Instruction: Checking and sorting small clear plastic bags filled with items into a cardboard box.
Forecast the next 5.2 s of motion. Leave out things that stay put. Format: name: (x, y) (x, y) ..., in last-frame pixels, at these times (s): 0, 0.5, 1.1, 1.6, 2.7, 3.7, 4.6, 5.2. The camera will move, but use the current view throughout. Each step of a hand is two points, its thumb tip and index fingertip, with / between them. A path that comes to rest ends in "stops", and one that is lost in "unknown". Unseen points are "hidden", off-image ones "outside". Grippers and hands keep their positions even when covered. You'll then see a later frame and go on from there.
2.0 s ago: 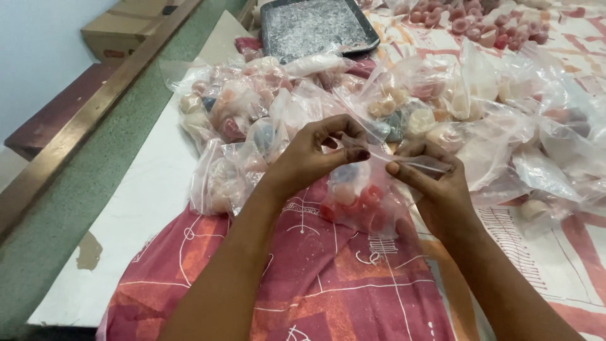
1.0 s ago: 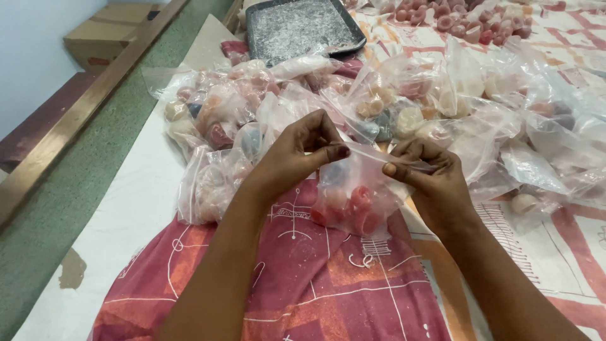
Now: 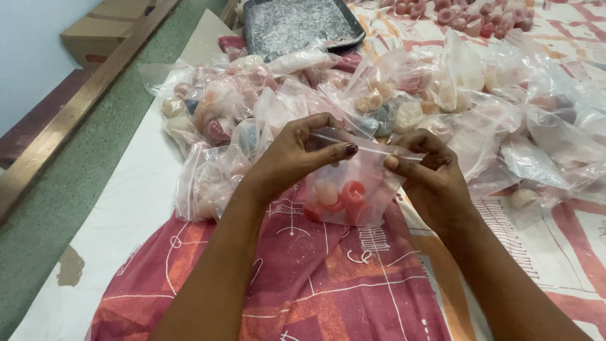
clear zip bag of red pieces: (348, 184) (350, 182) (355, 192) (350, 194) (350, 199) (372, 190) (378, 196) outside
left hand: (346, 152)/(347, 136) (341, 158)/(344, 134) (315, 162)/(332, 154) (342, 189)/(331, 151) (326, 188)/(337, 182) (376, 161)/(365, 145) (372, 190)/(391, 197) outside
right hand: (395, 163)/(402, 150) (378, 168)/(379, 145) (383, 168)/(380, 161) (371, 186)/(360, 179) (379, 192)/(365, 181) (375, 209)/(360, 179) (406, 143)/(396, 152) (268, 226)/(262, 202)

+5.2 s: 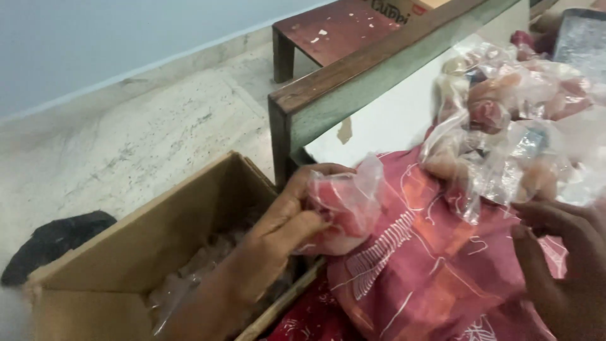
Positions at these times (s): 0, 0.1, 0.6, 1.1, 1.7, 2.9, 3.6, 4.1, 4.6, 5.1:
clear zip bag of red pieces: (343, 208) (284, 201) (107, 209) (219, 275) (216, 271) hidden hidden hidden hidden hidden
left hand: (316, 215)/(340, 180) (272, 200)/(293, 169) (209, 213)/(200, 200) (246, 291)/(246, 281) (221, 289)/(217, 273) outside outside outside outside outside
right hand: (520, 228)/(533, 205) (445, 214)/(439, 197) (250, 226)/(242, 218) (276, 265)/(278, 255) (239, 255)/(245, 249) outside outside outside outside outside

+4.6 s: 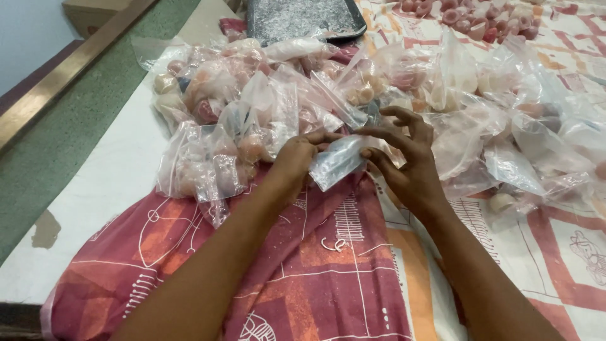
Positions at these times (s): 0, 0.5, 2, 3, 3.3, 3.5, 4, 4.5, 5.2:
clear zip bag of blue pieces: (338, 162) (353, 167) (344, 181) (346, 180) (345, 178) (342, 175) (344, 176) (344, 175) (346, 168)
left hand: (323, 146)/(345, 135) (329, 120)/(349, 134) (350, 141)/(351, 131) (363, 152)/(365, 139) (361, 150)/(363, 138) (352, 142)/(355, 128) (344, 139)/(345, 130) (344, 141)/(344, 131) (340, 135)/(343, 119)
right hand: (363, 154)/(364, 129) (375, 148)/(378, 148) (372, 155)/(376, 144) (377, 153)/(379, 146) (378, 151)/(378, 142) (384, 149)/(387, 138) (389, 149)/(395, 142) (390, 150)/(391, 142) (370, 169)/(363, 160)

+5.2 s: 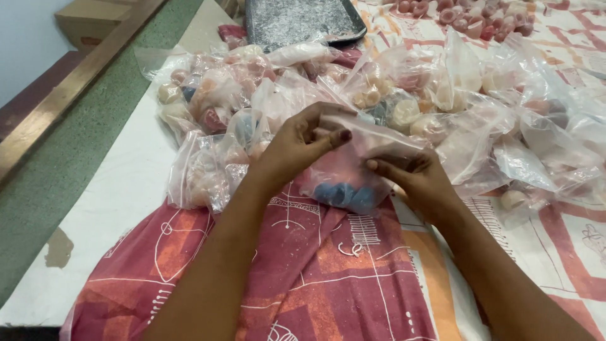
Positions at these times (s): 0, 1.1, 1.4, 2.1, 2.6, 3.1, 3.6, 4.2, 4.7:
clear zip bag of blue pieces: (352, 169) (364, 161) (366, 161) (361, 177) (363, 177) (365, 175) (366, 180) stops
left hand: (345, 135)/(348, 119) (358, 144)/(350, 105) (351, 147)/(349, 130) (341, 141)/(355, 132) (330, 137)/(354, 142) (347, 152)/(355, 134) (352, 160)/(353, 150) (341, 164)/(354, 163) (348, 172)/(353, 158)
right hand: (376, 169)/(368, 160) (386, 151)/(377, 147) (383, 160)/(381, 145) (393, 156)/(384, 145) (417, 146)/(398, 148) (389, 160)/(391, 135) (391, 170)/(384, 157) (391, 168)/(378, 164) (385, 171)/(377, 150)

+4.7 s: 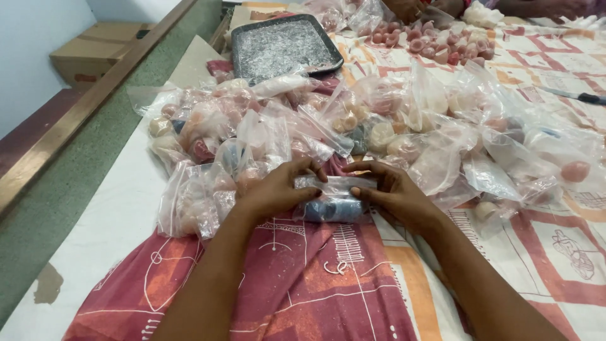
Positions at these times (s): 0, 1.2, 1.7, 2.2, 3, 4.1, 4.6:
clear zip bag of blue pieces: (336, 203) (335, 216) (341, 208) (346, 182) (327, 188) (322, 181) (324, 182)
left hand: (320, 195)/(324, 181) (318, 210)/(316, 211) (327, 196)/(331, 185) (351, 194)/(335, 170) (344, 191)/(334, 182) (337, 181)/(330, 165) (338, 183)/(330, 165)
right hand: (353, 192)/(345, 172) (357, 202)/(352, 208) (349, 225)/(338, 189) (347, 189)/(345, 167) (344, 168)/(341, 159) (344, 172)/(332, 157) (345, 172)/(334, 160)

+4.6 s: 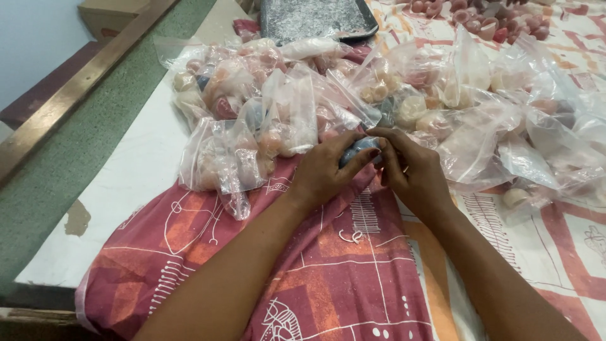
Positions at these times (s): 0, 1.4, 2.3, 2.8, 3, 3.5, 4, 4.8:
clear zip bag of blue pieces: (362, 151) (260, 165) outside outside outside outside outside outside
left hand: (373, 155)/(364, 136) (297, 172)/(288, 131) outside outside outside outside outside (117, 277)/(78, 225)
right hand: (381, 143)/(371, 130) (303, 198)/(342, 120) outside outside outside outside outside (179, 206)/(147, 191)

